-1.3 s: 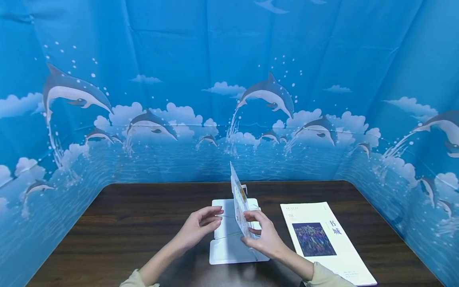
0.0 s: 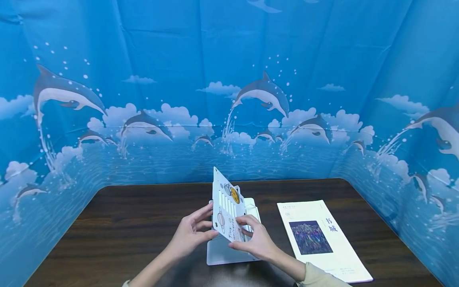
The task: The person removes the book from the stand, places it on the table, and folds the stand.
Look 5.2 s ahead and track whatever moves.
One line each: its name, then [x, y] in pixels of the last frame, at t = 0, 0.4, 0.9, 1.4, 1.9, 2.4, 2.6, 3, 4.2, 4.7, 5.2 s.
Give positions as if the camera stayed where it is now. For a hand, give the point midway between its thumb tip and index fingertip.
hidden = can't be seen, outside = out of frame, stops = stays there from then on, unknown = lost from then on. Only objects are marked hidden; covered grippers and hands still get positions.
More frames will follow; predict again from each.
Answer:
white folding book stand with space cartoons: [231, 220] [229, 220] [226, 221] [224, 224] [223, 227] stops
left hand: [211, 217] [203, 222] [192, 230] [186, 238] [181, 247] [180, 250] stops
right hand: [226, 230] [228, 235] [229, 239] [228, 245] [228, 247] [228, 247] [227, 247] [227, 248] [250, 229] [252, 235] [251, 236]

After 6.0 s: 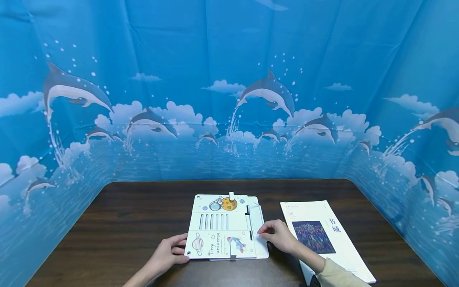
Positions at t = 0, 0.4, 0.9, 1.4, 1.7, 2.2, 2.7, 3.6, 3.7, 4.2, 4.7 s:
right hand: [253, 235] [252, 235] [250, 237] [250, 237] [250, 238] [248, 237] [238, 242] [230, 251] [229, 251] [228, 252] [226, 243]

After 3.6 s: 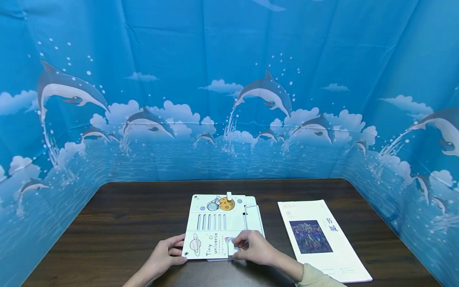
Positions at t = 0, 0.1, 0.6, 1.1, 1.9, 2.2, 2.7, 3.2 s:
right hand: [227, 252] [227, 251] [226, 252] [224, 243] [228, 201] [227, 197] stops

